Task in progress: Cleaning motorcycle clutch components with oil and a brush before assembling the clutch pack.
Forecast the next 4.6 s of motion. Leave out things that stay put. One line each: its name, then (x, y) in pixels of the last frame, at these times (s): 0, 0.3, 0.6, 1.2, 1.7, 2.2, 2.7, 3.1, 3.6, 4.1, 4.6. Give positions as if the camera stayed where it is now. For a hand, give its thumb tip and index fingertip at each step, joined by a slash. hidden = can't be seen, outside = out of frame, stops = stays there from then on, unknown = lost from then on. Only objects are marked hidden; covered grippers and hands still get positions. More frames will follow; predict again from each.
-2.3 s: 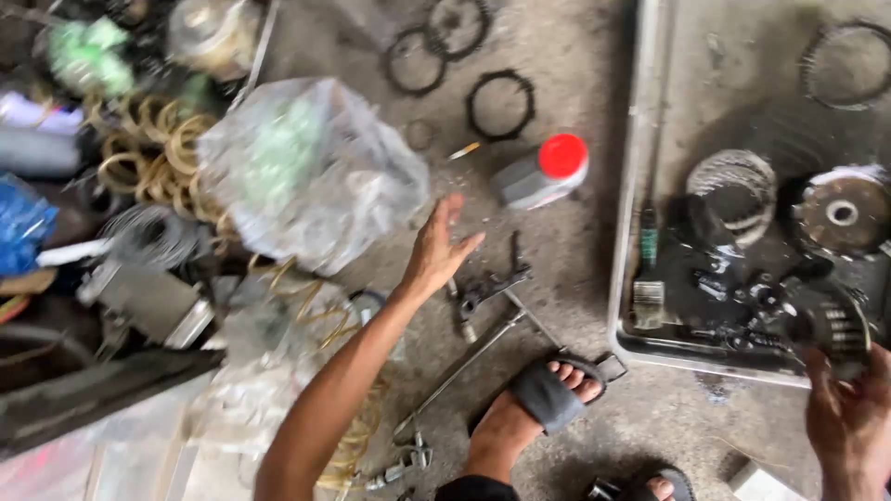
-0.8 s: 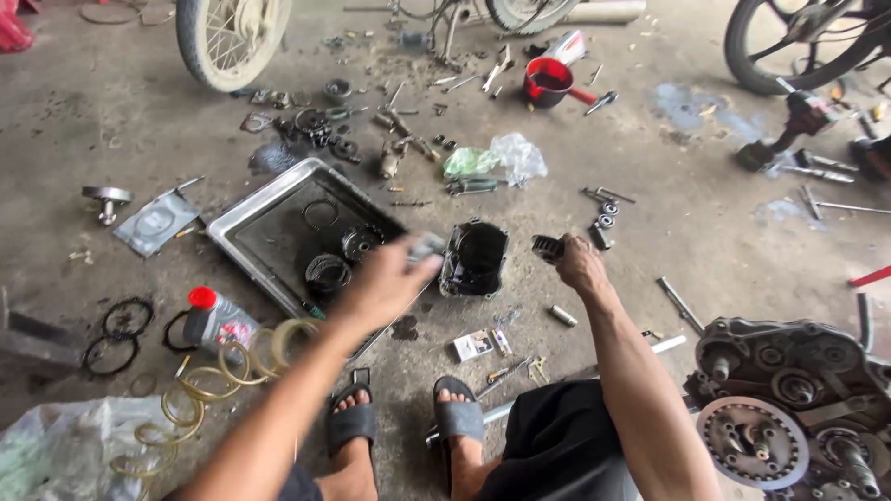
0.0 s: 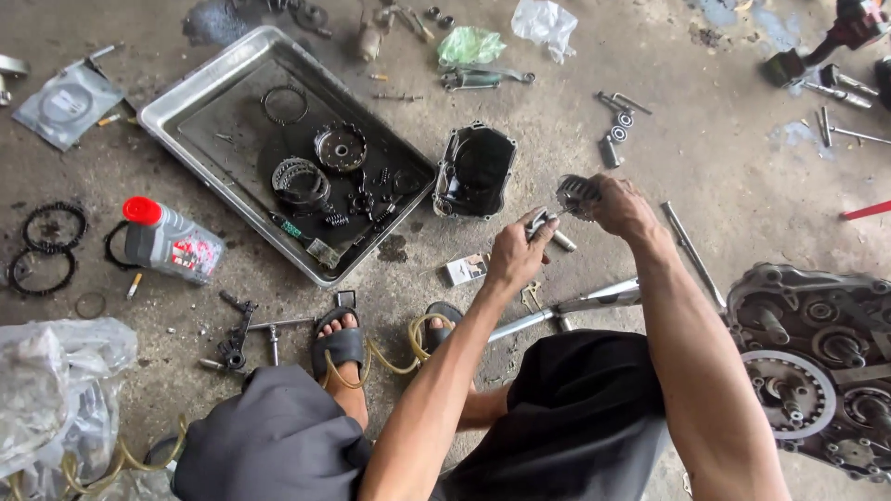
splined metal clutch hub: (578, 196) (586, 193) (582, 199) (603, 204) (589, 209) (605, 201) (613, 193) (605, 188) (610, 186) (608, 188) (603, 181)
metal air blow gun: (537, 224) (537, 236) (518, 225) (568, 241) (522, 223) (520, 226) (547, 218) (550, 223) (552, 222) (540, 203) (523, 201)
yellow coiled air hose: (355, 369) (348, 367) (347, 369) (372, 352) (358, 371) (349, 369) (342, 365) (344, 359) (343, 359) (333, 352) (342, 353)
left hand: (552, 222)/(545, 222) (554, 231)/(540, 223) (524, 229)/(517, 229) (586, 245)/(577, 226) (530, 223)/(531, 231) (533, 221)/(533, 229) (560, 219)/(570, 212) (566, 229)/(558, 205) (567, 224)/(560, 219) (559, 203)/(552, 198) (535, 202)/(528, 195)
right hand: (580, 211)/(584, 192) (575, 194)/(586, 182) (578, 193)/(598, 183) (601, 194)/(608, 200) (592, 205)/(606, 194) (623, 198)/(623, 200) (611, 202)/(612, 205) (607, 210)/(605, 203) (613, 205)/(608, 193) (613, 208)/(601, 197) (607, 190)/(588, 188)

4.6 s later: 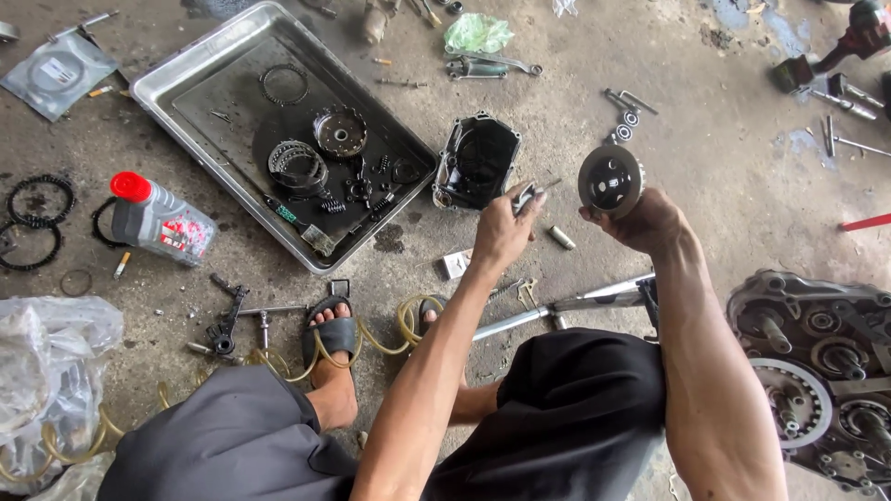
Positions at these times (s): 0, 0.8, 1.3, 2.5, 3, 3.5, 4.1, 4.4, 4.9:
splined metal clutch hub: (610, 181) (616, 162) (529, 319) (802, 343) hidden hidden hidden hidden hidden
metal air blow gun: (526, 198) (478, 193) (413, 254) (187, 138) (220, 328) (277, 405) hidden hidden hidden
yellow coiled air hose: (334, 348) (308, 365) hidden (248, 336) (37, 432) (73, 435) (143, 373) stops
geared clutch basket: (340, 132) (340, 132) (340, 132) (340, 132) (340, 132) (340, 132) (340, 132) (351, 142) (380, 136)
left hand: (540, 199)/(532, 192) (495, 205)/(481, 188) (427, 241)/(423, 228) (221, 125)/(180, 76) (249, 346)/(223, 320) (295, 416)/(260, 391) (298, 227)/(288, 221) (302, 211)/(277, 196) (306, 202)/(306, 203)
right hand: (613, 190)/(594, 187) (619, 193)/(613, 178) (553, 260)/(508, 260) (722, 368)/(702, 335) unknown

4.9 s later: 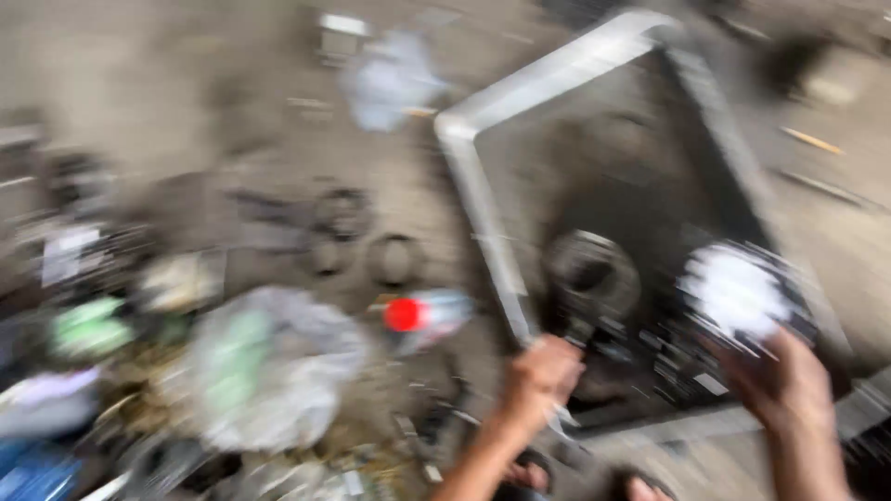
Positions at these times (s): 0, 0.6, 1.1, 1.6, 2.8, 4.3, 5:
geared clutch basket: (738, 295) (725, 343) (684, 336) (687, 335) (706, 342) (693, 340) (684, 340)
green-handled brush: (557, 390) (567, 336) (652, 348) (639, 352) (598, 351) (644, 340) (624, 337)
left hand: (578, 371)/(578, 371) (582, 356)/(581, 352) (666, 351)/(675, 337) (657, 351)/(663, 344) (610, 354)/(615, 346) (654, 347)/(662, 342) (637, 346)/(644, 345)
right hand: (744, 339)/(733, 306) (743, 355)/(741, 317) (745, 331)/(686, 321) (732, 332)/(689, 322) (781, 342)/(722, 321) (757, 324)/(697, 306) (706, 350)/(686, 322)

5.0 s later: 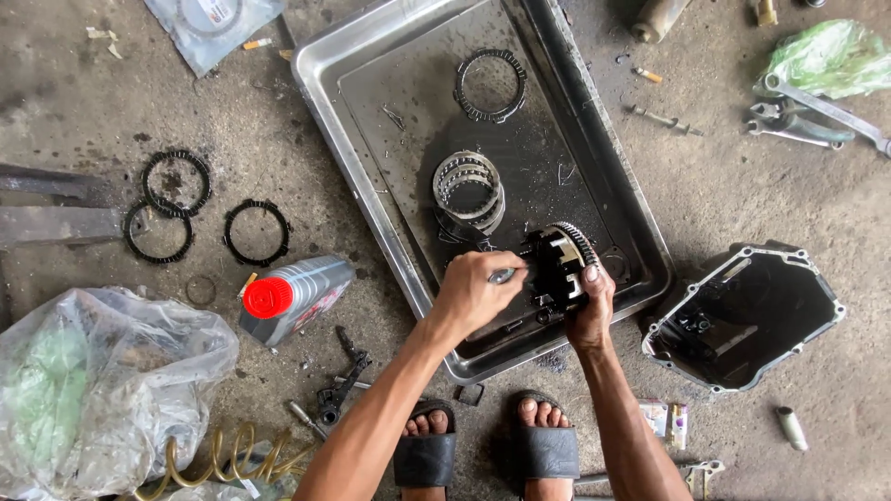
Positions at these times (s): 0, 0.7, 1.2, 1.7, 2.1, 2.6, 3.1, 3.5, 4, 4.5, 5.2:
geared clutch basket: (562, 267) (575, 267) (559, 263) (558, 263) (588, 261) (589, 265) (561, 258) (557, 261) (564, 262) (628, 256) (553, 265)
green-handled brush: (511, 274) (460, 295) (514, 296) (517, 283) (462, 283) (461, 289) (512, 283) (514, 286) (509, 277) (456, 279) (503, 288)
left hand: (524, 281)/(529, 279) (471, 298)/(473, 294) (530, 288)/(533, 283) (529, 278)/(534, 273) (476, 287)/(480, 282) (468, 292)/(473, 287) (526, 273)/(532, 265) (528, 273)/(533, 263) (525, 275)/(531, 270) (466, 280)/(469, 274) (520, 278)/(524, 270)
right hand: (581, 273)/(563, 250) (622, 256)/(587, 241) (559, 275)/(576, 231) (559, 282)/(580, 238) (639, 272)/(614, 243) (645, 254)/(608, 238) (581, 269)/(576, 223) (574, 275)/(572, 227) (581, 280)/(580, 235) (693, 268)/(658, 231) (580, 259)/(562, 231)

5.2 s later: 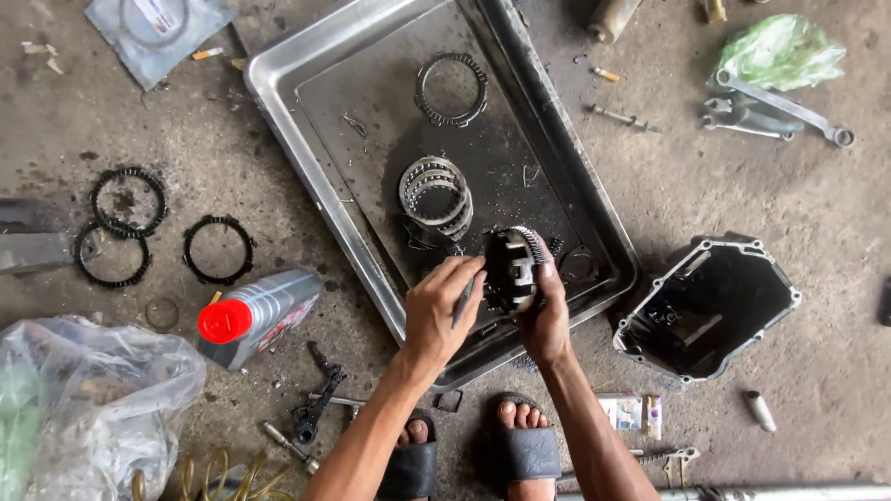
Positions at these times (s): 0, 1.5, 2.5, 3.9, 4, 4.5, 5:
geared clutch basket: (515, 269) (529, 263) (526, 263) (554, 274) (543, 272) (524, 259) (521, 265)
green-handled brush: (466, 295) (473, 292) (474, 287) (420, 294) (424, 292) (475, 287) (483, 289)
left hand: (483, 284)/(487, 276) (487, 288)/(492, 286) (491, 279)/(496, 273) (423, 300)/(427, 292) (431, 297)/(433, 290) (489, 279)/(494, 271) (501, 292)/(503, 287)
right hand: (541, 262)/(523, 234) (554, 280)/(558, 228) (541, 268)/(537, 222) (627, 255)/(561, 237) (603, 250)/(549, 238) (539, 273)/(540, 221) (536, 283)/(536, 227)

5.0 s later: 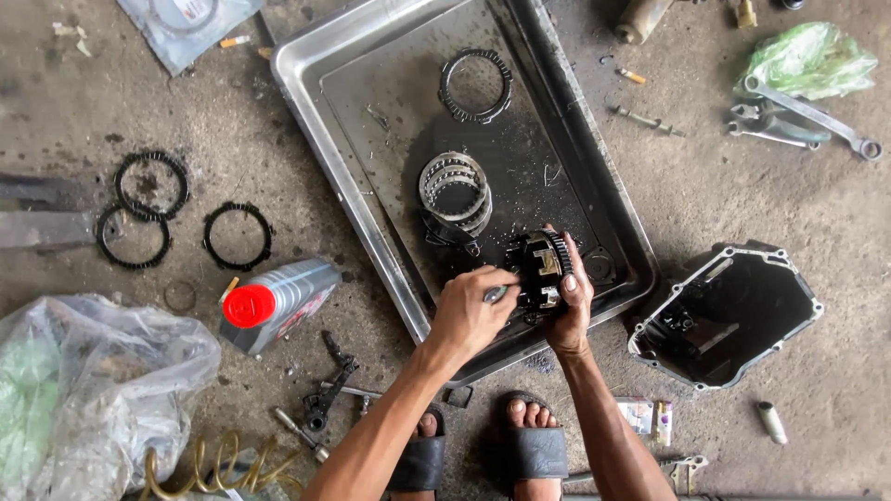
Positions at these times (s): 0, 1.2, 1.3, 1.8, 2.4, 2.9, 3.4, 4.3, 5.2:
geared clutch basket: (542, 270) (551, 282) (546, 289) (537, 299) (542, 307) (529, 317) (529, 303) (540, 293) (559, 298)
green-handled brush: (501, 292) (521, 319) (522, 282) (529, 289) (530, 281) (538, 285) (508, 279) (451, 283) (452, 278)
left hand: (519, 296)/(521, 291) (533, 306)/(542, 304) (520, 294)/(527, 293) (530, 296)/(532, 298) (533, 293)/(541, 290) (542, 290)/(548, 288) (514, 279)/(518, 276) (455, 290)/(457, 287) (463, 292)/(472, 283)
right hand: (557, 289)/(558, 234) (597, 258)/(543, 253) (587, 259)/(536, 258) (559, 269)/(522, 278) (578, 262)/(524, 277) (558, 277)/(510, 289) (567, 269)/(519, 273) (584, 272)/(549, 267) (604, 260)/(545, 270)

